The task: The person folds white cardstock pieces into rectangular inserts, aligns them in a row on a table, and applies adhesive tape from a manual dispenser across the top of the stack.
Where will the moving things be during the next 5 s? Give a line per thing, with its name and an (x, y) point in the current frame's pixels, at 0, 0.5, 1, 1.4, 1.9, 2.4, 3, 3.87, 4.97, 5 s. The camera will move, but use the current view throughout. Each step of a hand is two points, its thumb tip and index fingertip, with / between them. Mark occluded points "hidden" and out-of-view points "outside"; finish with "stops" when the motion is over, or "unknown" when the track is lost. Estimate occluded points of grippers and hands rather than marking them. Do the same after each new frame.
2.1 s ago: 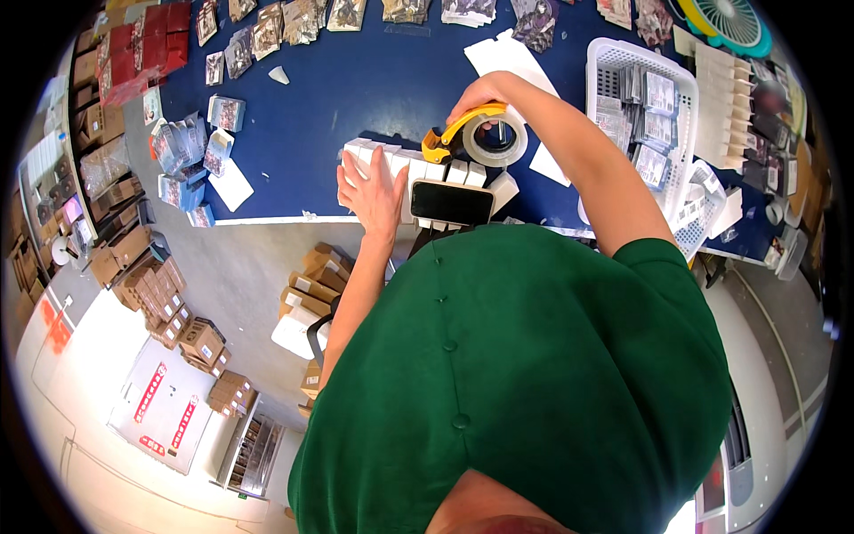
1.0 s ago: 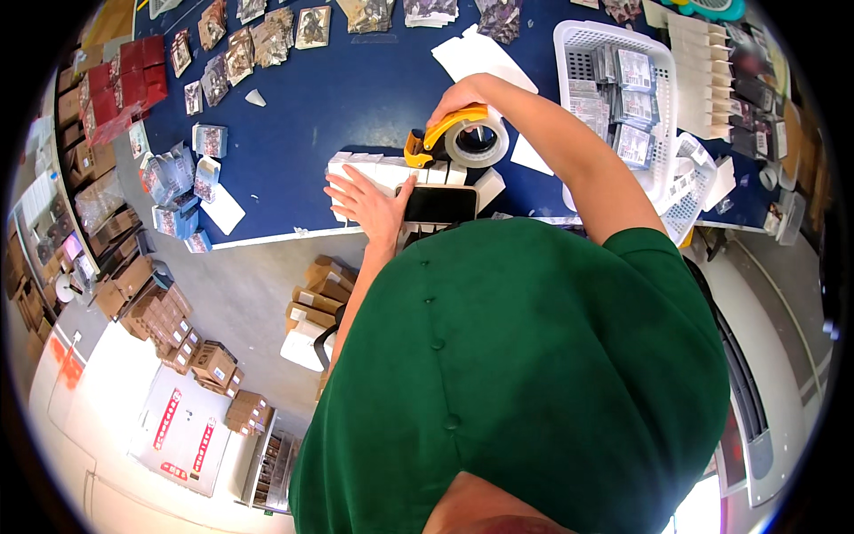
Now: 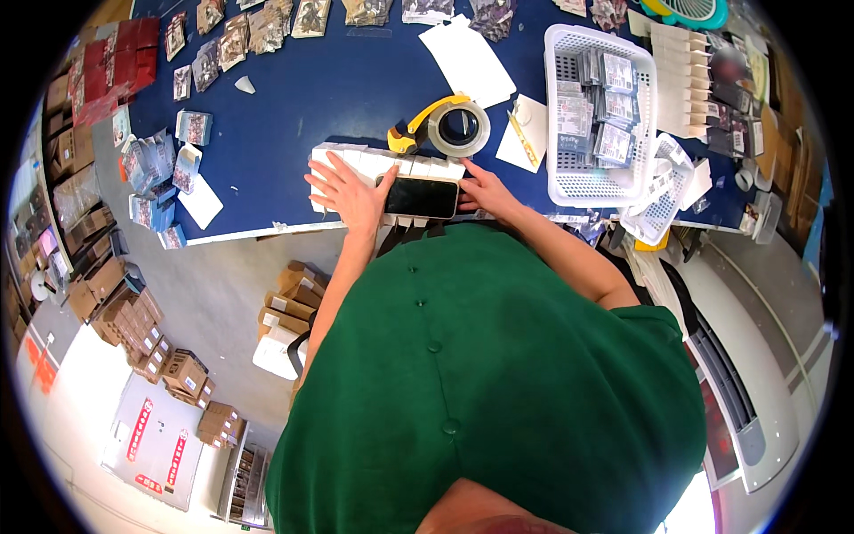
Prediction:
yellow tape dispenser with tape roll: (444, 125) (444, 125) (444, 125) (444, 125) (444, 125) (444, 125) (401, 121) (417, 142) (471, 168) (469, 171)
row of folded white cardstock inserts: (387, 174) (361, 170) (362, 169) (359, 168) (347, 166) (346, 165) (348, 166) (349, 169) hidden hidden
right hand: (460, 183)/(462, 160) (434, 171)/(432, 166) (437, 171)/(432, 163) (419, 172)/(418, 158) (417, 168)/(409, 162) (414, 174)/(405, 167) (419, 139)/(409, 123) (421, 134)/(399, 123) (462, 167)/(442, 151) (460, 170)/(441, 156)

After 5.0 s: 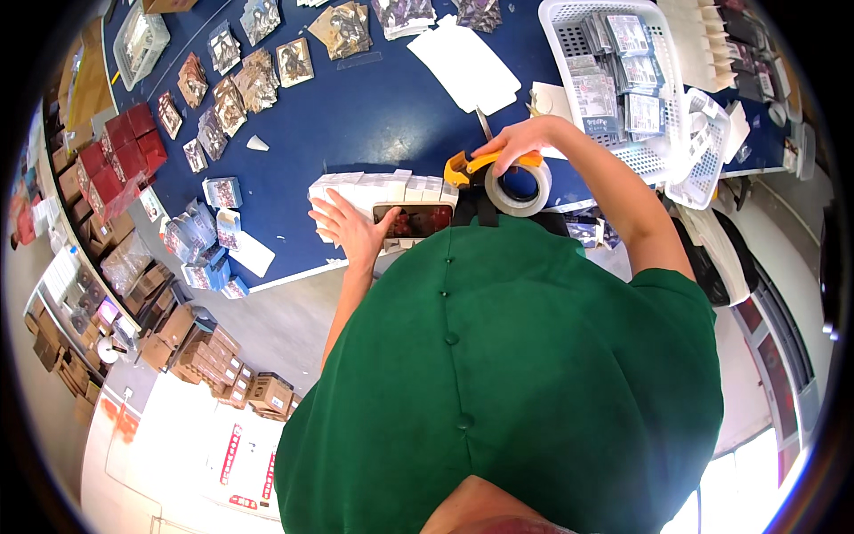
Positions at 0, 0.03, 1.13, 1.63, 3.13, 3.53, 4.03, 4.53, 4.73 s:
yellow tape dispenser with tape roll: (502, 178) (501, 181) (497, 168) (494, 168) (511, 191) (517, 205) (505, 236) (502, 205) (503, 207)
right hand: (493, 175)/(471, 159) (492, 178)/(471, 163) (485, 174)/(465, 160) (485, 174)/(464, 160) (507, 191)/(485, 163) (519, 204)/(502, 173) (500, 234)/(488, 205) (491, 220)/(469, 196) (492, 221)/(469, 196)

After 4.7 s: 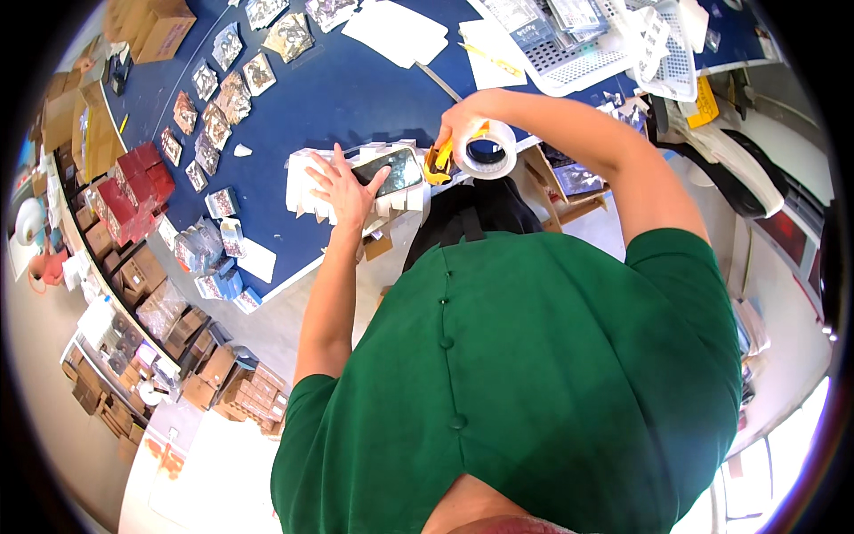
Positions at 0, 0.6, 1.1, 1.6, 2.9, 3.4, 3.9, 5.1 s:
yellow tape dispenser with tape roll: (472, 150) (484, 176) (491, 193) (488, 175) (469, 89) stops
black smartphone: (386, 172) (380, 173) (379, 175) (381, 170) (383, 174) (398, 151) (348, 92) (348, 90)
left hand: (388, 171)/(338, 147) (423, 189)/(402, 143) (423, 182)/(399, 142) (431, 168)/(399, 135) (403, 197)/(347, 151) (403, 193)/(344, 155) (356, 179)/(317, 153) (327, 208)/(297, 162)
right hand: (463, 164)/(439, 151) (477, 182)/(457, 154) (493, 205)/(475, 163) (491, 189)/(455, 156) (410, 175)/(384, 154) (422, 174)/(407, 131) (373, 113)/(366, 86) (413, 152)/(424, 120)

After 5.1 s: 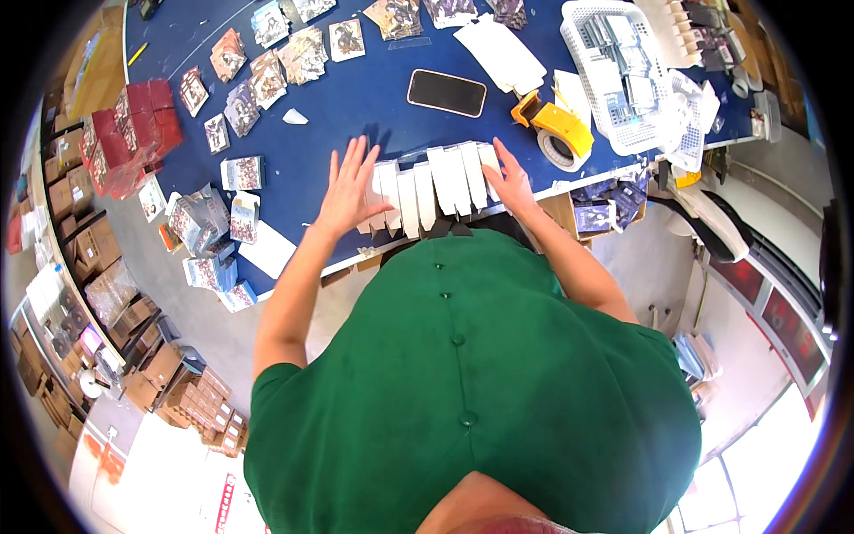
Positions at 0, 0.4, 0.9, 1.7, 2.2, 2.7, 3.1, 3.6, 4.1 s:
left hand: (388, 204)/(375, 146) (414, 165)/(424, 131) (417, 160)/(432, 139) (414, 174)/(435, 150) (414, 172)/(433, 147) (416, 174)/(433, 148) (435, 169)/(443, 137) (439, 166)/(450, 138) (447, 166)/(455, 135)
right hand: (486, 168)/(498, 141) (423, 216)/(442, 204) (403, 221)/(441, 185) (408, 216)/(432, 176) (405, 216)/(416, 190) (404, 213)/(414, 190) (447, 193)/(461, 165) (462, 185)/(462, 165) (449, 185)/(457, 160)

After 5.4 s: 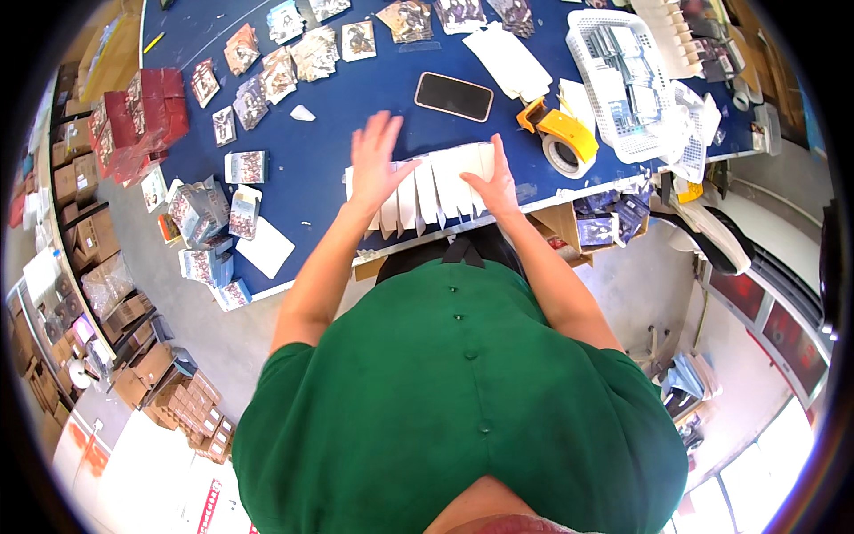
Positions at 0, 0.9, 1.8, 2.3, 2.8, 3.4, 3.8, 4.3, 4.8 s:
yellow tape dispenser with tape roll: (560, 136) (560, 136) (560, 136) (551, 140) (466, 169) (544, 124) (585, 132) (644, 167) (564, 165)
thin metal ruler: hidden hidden hidden hidden hidden (503, 132) (538, 125) (545, 116) (558, 110)
left hand: (414, 162)/(393, 121) (393, 186)/(339, 188) (442, 191)/(364, 183) (442, 190)/(365, 181) (453, 189)/(374, 178) (423, 180)/(367, 179) (552, 156)/(549, 154) (557, 118)/(540, 119) (513, 156)/(510, 167)
right hand: (463, 175)/(499, 135) (457, 179)/(488, 158) (492, 168)/(502, 144) (546, 119)/(552, 135) (475, 163)/(471, 150) (556, 90)/(535, 119) (612, 112)/(579, 115) (672, 154)/(637, 146) (581, 165)/(567, 146)

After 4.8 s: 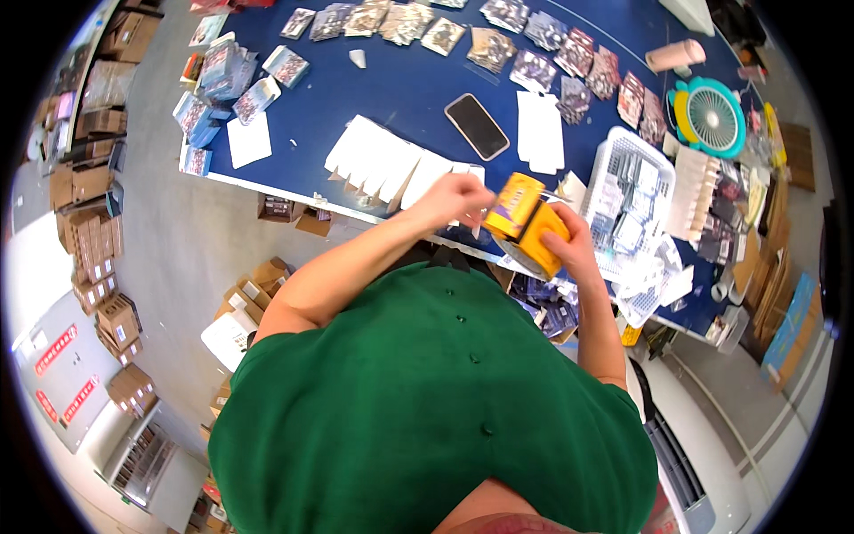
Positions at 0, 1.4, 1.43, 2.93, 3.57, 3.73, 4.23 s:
yellow tape dispenser with tape roll: (526, 227) (426, 183) (426, 183) (432, 175) (440, 175) (438, 174) (430, 170)
left hand: (490, 193)/(481, 201) (362, 139)/(355, 142) (362, 139)/(355, 141) (347, 183)/(345, 165) (348, 181)/(342, 166) (356, 151)/(346, 129) (400, 197)/(368, 171)
right hand: (539, 233)/(538, 214) (425, 175)/(450, 172) (425, 175)/(450, 172) (424, 154)/(448, 156) (437, 152)/(457, 154) (435, 150)/(454, 153) (420, 153)/(444, 154)

